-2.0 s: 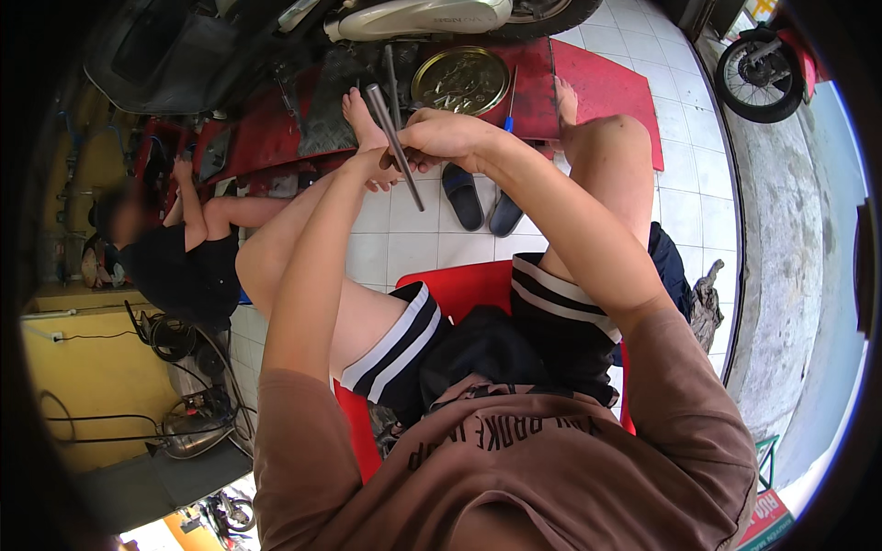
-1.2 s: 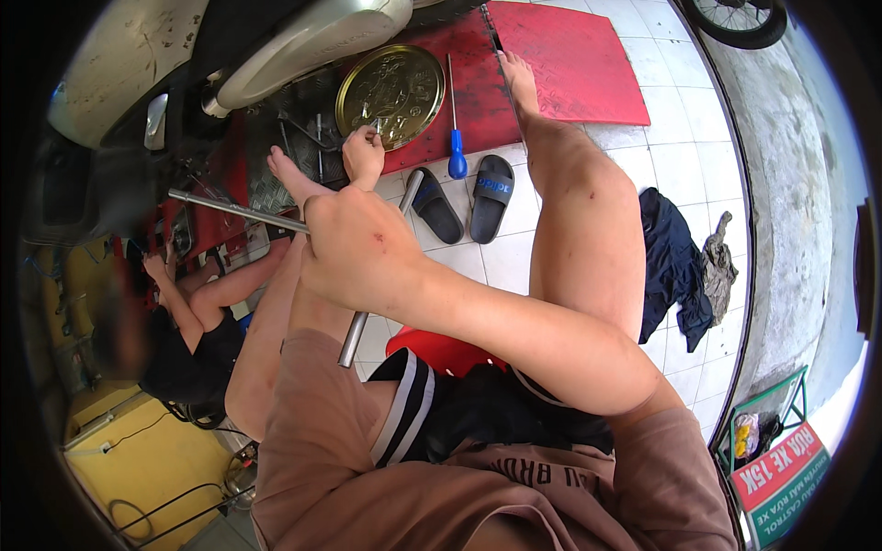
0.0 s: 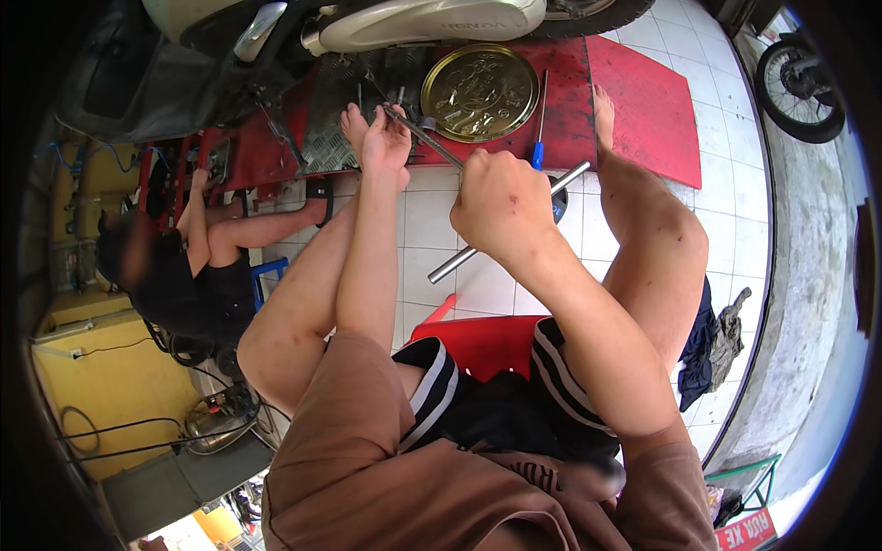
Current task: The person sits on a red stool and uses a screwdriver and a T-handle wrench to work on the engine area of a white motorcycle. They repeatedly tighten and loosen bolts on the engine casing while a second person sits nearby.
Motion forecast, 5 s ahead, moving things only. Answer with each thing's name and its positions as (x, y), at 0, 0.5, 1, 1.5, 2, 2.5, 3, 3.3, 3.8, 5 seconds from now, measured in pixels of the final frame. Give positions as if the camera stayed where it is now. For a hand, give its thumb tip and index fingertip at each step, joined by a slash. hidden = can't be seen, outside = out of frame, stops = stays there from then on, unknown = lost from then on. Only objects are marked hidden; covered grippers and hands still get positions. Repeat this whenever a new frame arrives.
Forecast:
steel T-handle socket wrench: (444, 153) (433, 142) (364, 123) (348, 119) (311, 126) (284, 140) (262, 117) (258, 143) (266, 143) (267, 130)
small metal bolt: (400, 96) (364, 84) hidden hidden hidden hidden hidden hidden hidden hidden
left hand: (377, 106)/(382, 107) (361, 85)/(372, 86) (329, 36)/(334, 38) (326, 33)/(324, 31) (296, 106)/(322, 128) (284, 174)/(315, 184) (254, 169)/(249, 153) (302, 201)/(300, 182) (307, 193)/(311, 159) (269, 176)/(282, 184)
right hand: (477, 193)/(483, 185) (471, 182)/(472, 169) (376, 147)/(371, 128) (354, 160)/(350, 142) (305, 150)/(304, 136) (282, 124)/(276, 118) (292, 123)/(294, 126) (265, 119)/(273, 126) (269, 112)/(273, 117) (265, 85)/(270, 93)

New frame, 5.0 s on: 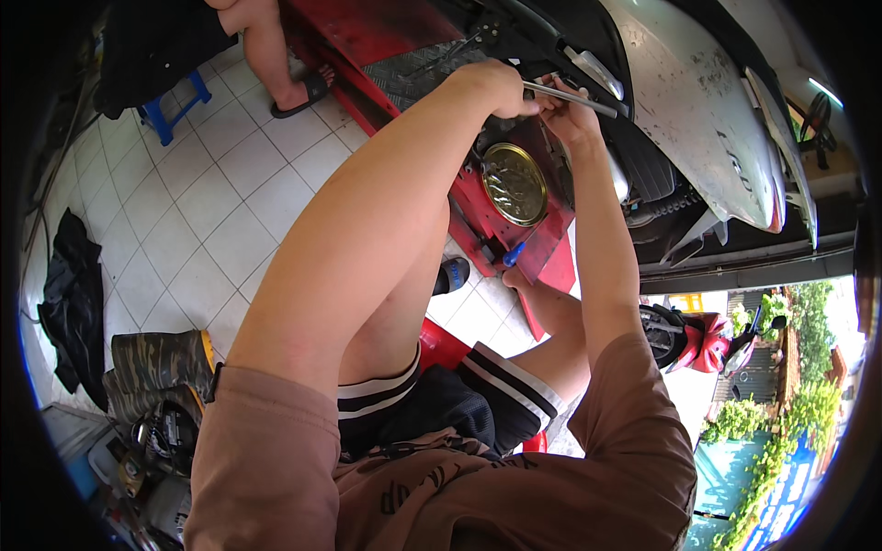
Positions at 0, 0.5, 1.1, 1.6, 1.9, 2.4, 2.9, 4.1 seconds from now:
steel T-handle socket wrench: (540, 90) (550, 75) (555, 85) (544, 97) (550, 111) (535, 98) (545, 98) (538, 91)
left hand: (540, 116)/(498, 109) (552, 82)/(548, 61) (558, 105)/(560, 69) (532, 151)/(522, 131) (559, 131)/(562, 114) (564, 154)/(560, 135) (545, 159)/(512, 150) (548, 92)/(516, 78)

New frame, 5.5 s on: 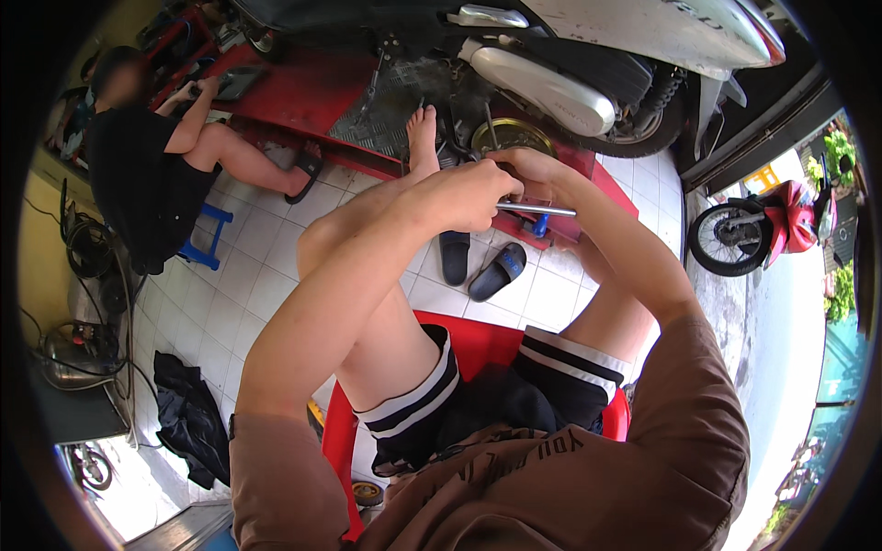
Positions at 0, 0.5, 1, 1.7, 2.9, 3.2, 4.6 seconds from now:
steel T-handle socket wrench: (498, 154) (540, 198) (534, 190) (496, 195) (495, 146) (496, 153) (494, 137)
left hand: (484, 211)/(510, 203) (517, 111)/(523, 100) (484, 163)/(484, 159) (481, 138)/(484, 141) (485, 78)/(475, 70) (482, 94)/(460, 79) (484, 81)/(476, 63)
right hand: (484, 157)/(483, 167) (531, 193)/(530, 196) (531, 213)/(515, 215) (516, 215)/(509, 215) (507, 184)/(500, 178) (502, 185)/(494, 180) (492, 161)/(483, 162)

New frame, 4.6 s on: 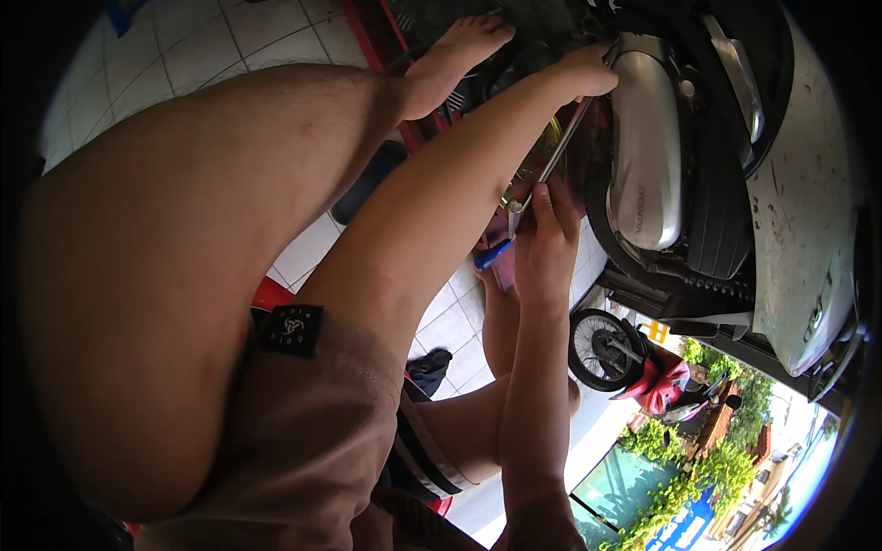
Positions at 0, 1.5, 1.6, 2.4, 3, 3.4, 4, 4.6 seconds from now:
steel T-handle socket wrench: (560, 149) (545, 140) (542, 137) (568, 58) (535, 42) (597, 33) (552, 6) (595, 32)
left hand: (611, 83)/(620, 58) (611, 65)/(604, 65) (611, 61)/(603, 63) (485, 21)/(403, 46) (444, 15)/(444, 26) (553, 19)/(559, 11) (396, 45)/(409, 15) (532, 33)/(538, 35)
right hand: (542, 185)/(528, 169) (544, 164)/(529, 140) (541, 160)/(526, 136) (540, 67)/(538, 48) (489, 45)/(474, 31) (544, 16)/outside (554, 17)/(538, 9) (559, 18)/(538, 5)

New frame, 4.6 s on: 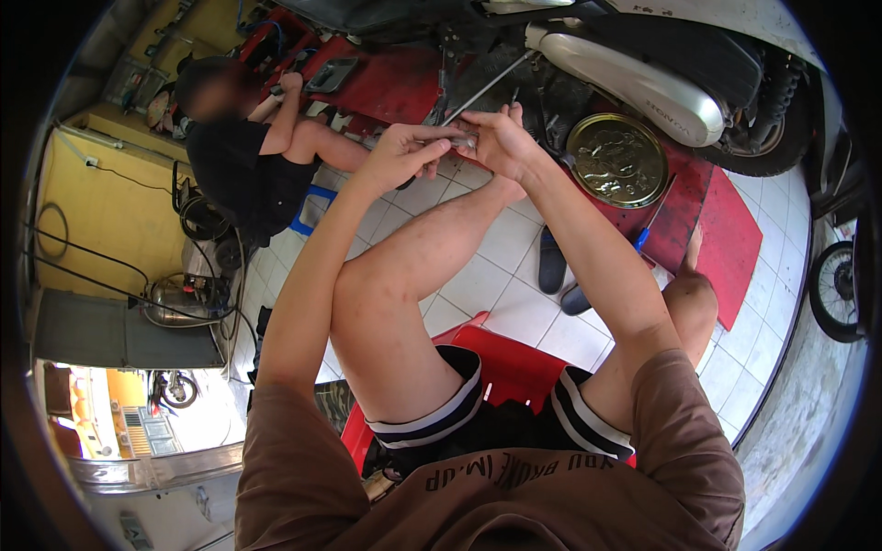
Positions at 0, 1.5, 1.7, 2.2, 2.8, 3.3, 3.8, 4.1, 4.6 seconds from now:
left hand: (444, 144)/(458, 134) (440, 157)/(453, 132) (446, 193)/(456, 172) (440, 169)/(453, 142) (433, 147)/(442, 122) (422, 151)/(427, 135) (423, 132)/(441, 139) (432, 150)/(446, 175) (439, 145)/(437, 139)
right hand: (464, 112)/(455, 117) (473, 109)/(465, 114) (475, 108)/(466, 113) (478, 106)/(469, 110) (480, 104)/(473, 110) (482, 102)/(466, 107) (485, 105)/(470, 109) (481, 112)/(469, 114) (471, 113)/(461, 111)

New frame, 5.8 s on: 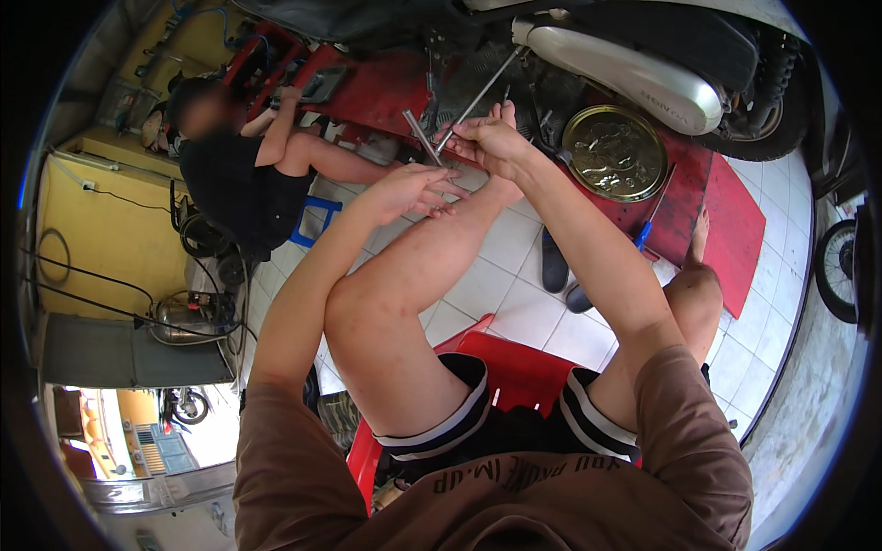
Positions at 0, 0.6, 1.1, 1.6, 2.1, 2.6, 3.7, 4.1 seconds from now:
left hand: (447, 169)/(459, 179) (428, 142)/(429, 133) (459, 191)/(465, 176) (427, 137)/(438, 131) (436, 175)/(435, 165) (435, 148)/(439, 145) (463, 190)/(479, 171) (451, 158)/(451, 160)
right hand: (454, 125)/(443, 129) (455, 125)/(444, 127) (458, 121)/(450, 126) (460, 118)/(449, 125) (468, 115)/(454, 119) (450, 135)/(449, 146) (456, 128)/(454, 136) (459, 122)/(451, 127)

